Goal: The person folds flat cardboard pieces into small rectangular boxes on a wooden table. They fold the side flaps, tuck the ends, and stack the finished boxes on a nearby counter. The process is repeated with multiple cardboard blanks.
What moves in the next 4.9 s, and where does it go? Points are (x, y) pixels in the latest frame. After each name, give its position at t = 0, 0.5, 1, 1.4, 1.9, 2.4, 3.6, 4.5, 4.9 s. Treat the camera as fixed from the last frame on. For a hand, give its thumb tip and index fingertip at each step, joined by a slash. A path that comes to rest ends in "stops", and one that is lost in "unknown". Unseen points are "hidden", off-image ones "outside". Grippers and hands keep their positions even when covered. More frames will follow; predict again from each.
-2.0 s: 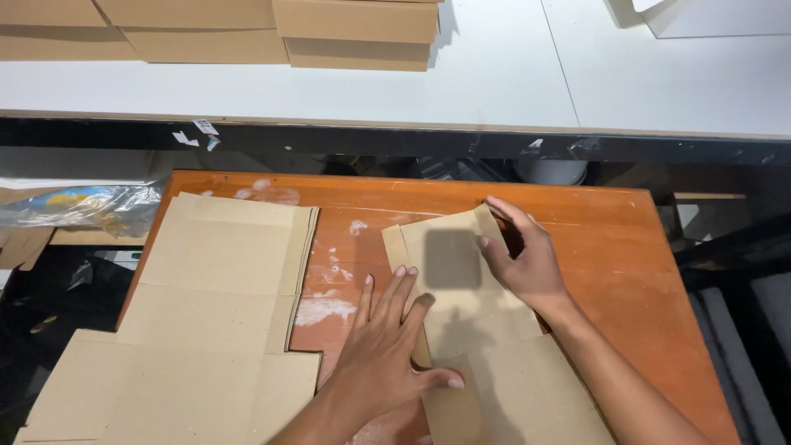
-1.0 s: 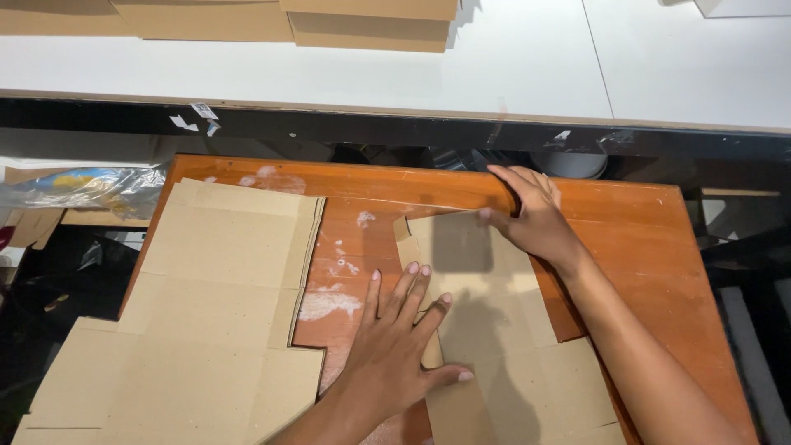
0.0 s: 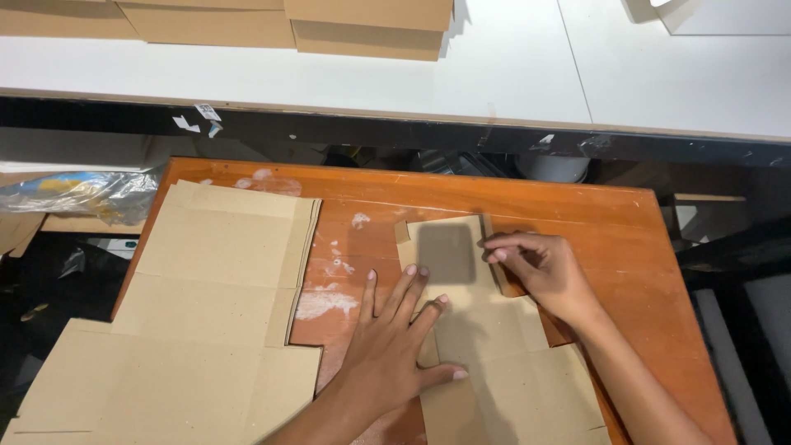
brown cardboard box blank: (492, 346) (491, 344) (492, 346) (478, 354) (479, 351) (477, 359) (467, 353) stops
left hand: (468, 373)/(443, 302) (465, 378)/(440, 298) (466, 375)/(440, 305) (461, 377)/(440, 305) (459, 376)/(438, 303) (460, 372)/(439, 305) (464, 396)/(496, 390) (465, 394)/(496, 390) (470, 412)/(494, 390)
right hand: (495, 249)/(482, 246) (491, 229)/(508, 185) (495, 293)/(507, 220) (516, 345)/(536, 282) (503, 317)/(532, 280) (515, 371)/(543, 276) (521, 352)/(568, 288) outside/(659, 428) outside/(577, 400)

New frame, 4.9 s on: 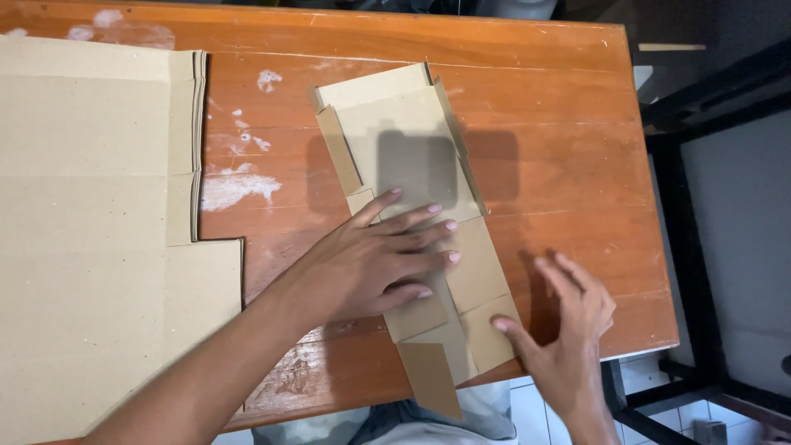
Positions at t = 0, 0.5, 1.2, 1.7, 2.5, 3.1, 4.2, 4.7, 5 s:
brown cardboard box blank: (418, 229) (420, 224) (428, 248) (447, 254) (449, 236) (451, 237) (457, 215) (462, 204) (464, 209)
left hand: (430, 288)/(454, 263) (433, 287)/(454, 262) (387, 370)/(441, 328) outside/(400, 347) (431, 405)/(413, 324) (425, 406)/(406, 324) (396, 268)/(390, 192) (409, 261)/(390, 175) (393, 248)/(364, 178)
right hand: (493, 326)/(539, 260) (521, 343)/(563, 258) (515, 414)/(467, 274) (549, 400)/(526, 312) (574, 307)/(549, 281) (577, 338)/(562, 302) (543, 263)/(529, 203) (549, 272)/(517, 189) (529, 263)/(525, 190)

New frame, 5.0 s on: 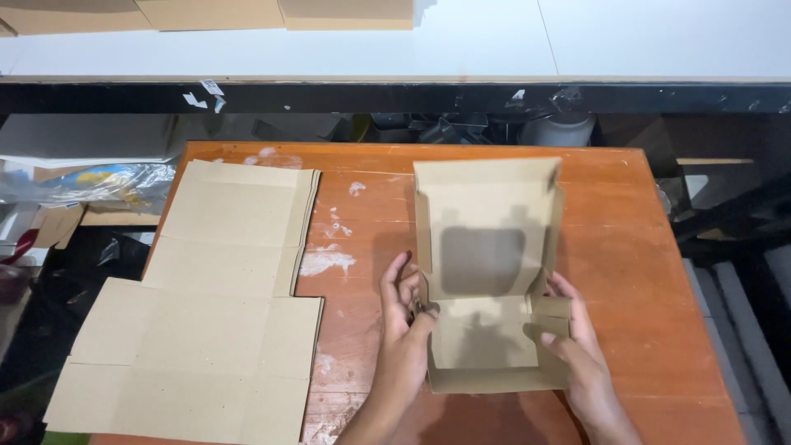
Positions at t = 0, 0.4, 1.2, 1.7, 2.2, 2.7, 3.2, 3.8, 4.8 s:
brown cardboard box blank: (488, 284) (504, 302) (493, 305) (508, 330) (496, 330) (485, 327) (480, 324) (478, 304) (474, 297)
left hand: (429, 310)/(411, 255) (449, 300)/(455, 281) (408, 293)/(432, 268) (449, 333)/(439, 286) (421, 329)/(432, 292) (428, 328)/(426, 286) (407, 320)/(406, 286) (408, 334)/(419, 308) (408, 346)/(391, 262)
right hand: (546, 336)/(546, 275) (537, 301)/(532, 277) (560, 281)/(538, 306) (517, 265)/(512, 236) (558, 371)/(572, 311) (548, 358)/(565, 314) (573, 335)/(565, 324) (563, 338)/(563, 312) (553, 331)/(560, 304)

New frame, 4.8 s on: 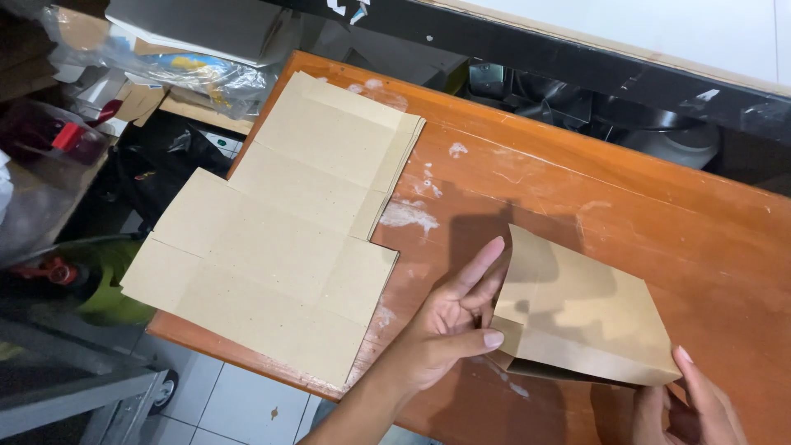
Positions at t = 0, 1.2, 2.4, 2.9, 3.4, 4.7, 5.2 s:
brown cardboard box blank: (578, 309) (584, 318) (574, 335) (579, 334) (584, 333) (571, 329) (575, 320)
left hand: (501, 338)/(498, 244) (499, 344)/(522, 308) (481, 322)/(507, 304) (500, 356)/(515, 319) (514, 372)/(522, 312) (479, 354)/(496, 318) (476, 331)/(498, 313)
right hand: (651, 372)/(672, 347) (654, 381)/(673, 365) (621, 423)/(638, 395) (633, 414)/(633, 403) (646, 424)/(668, 380) (624, 411)/(635, 382) (614, 391)/(639, 375)

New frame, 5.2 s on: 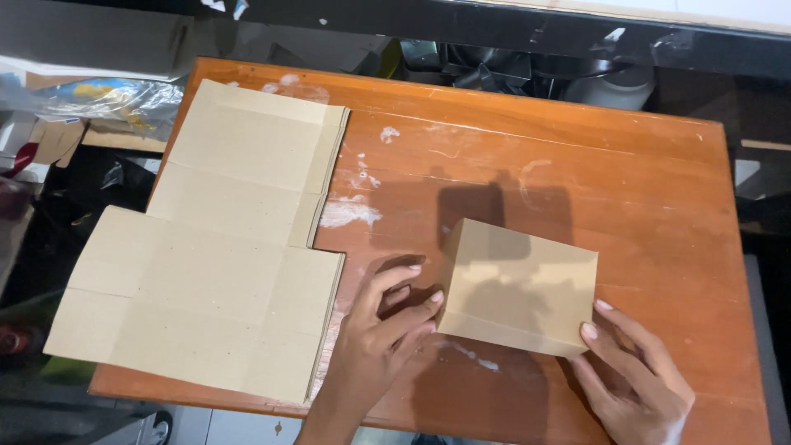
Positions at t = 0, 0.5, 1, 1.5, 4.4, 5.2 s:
brown cardboard box blank: (519, 287) (498, 290) (497, 280) outside stops
brown cardboard box blank: (222, 237) (222, 237) (222, 237) (222, 237) (258, 239) (238, 255)
left hand: (426, 318)/(442, 296) (459, 335)/(460, 286) (460, 336)/(451, 325) (487, 398)/(488, 227) (234, 377)/(240, 321) (137, 368)/(155, 355)
right hand: (572, 345)/(590, 326) (563, 357)/(586, 324) (568, 343)/(582, 328) (610, 404)/(643, 257) (327, 353)/(302, 343) (322, 349)/(285, 343)

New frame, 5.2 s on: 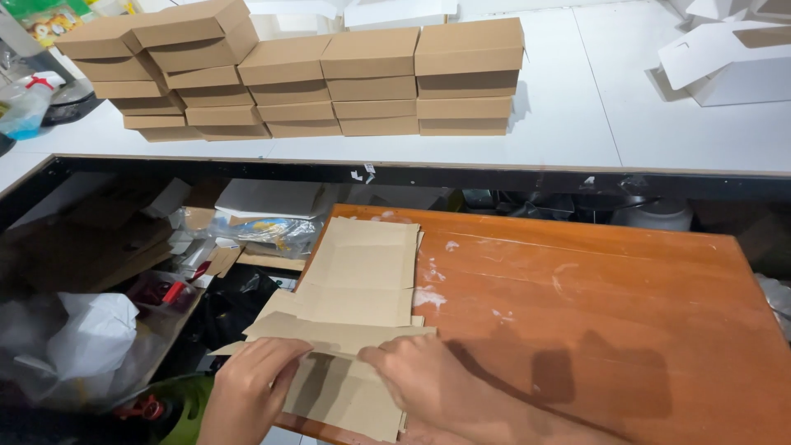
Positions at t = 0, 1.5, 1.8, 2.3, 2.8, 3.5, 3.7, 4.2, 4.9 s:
brown cardboard box blank: (352, 309) (533, 323) (530, 326) (531, 325) (529, 331) (555, 360) (545, 330) (534, 315) (534, 324)
left hand: (298, 358)/(308, 352) (508, 382)/(522, 349) (513, 386)/(524, 348) (515, 393)/(520, 349) (494, 411)/(506, 357) (467, 318)/(521, 360) (432, 314)/(468, 342) (469, 325)/(441, 287) (493, 361)/(514, 332)
right hand: (400, 371)/(377, 364) (500, 398)/(521, 325) (572, 416)/(600, 316) (530, 412)/(552, 316) (583, 430)/(608, 341) outside/(624, 437) (610, 377)/(617, 362) (578, 297)/(582, 291) (549, 318)/(549, 277)

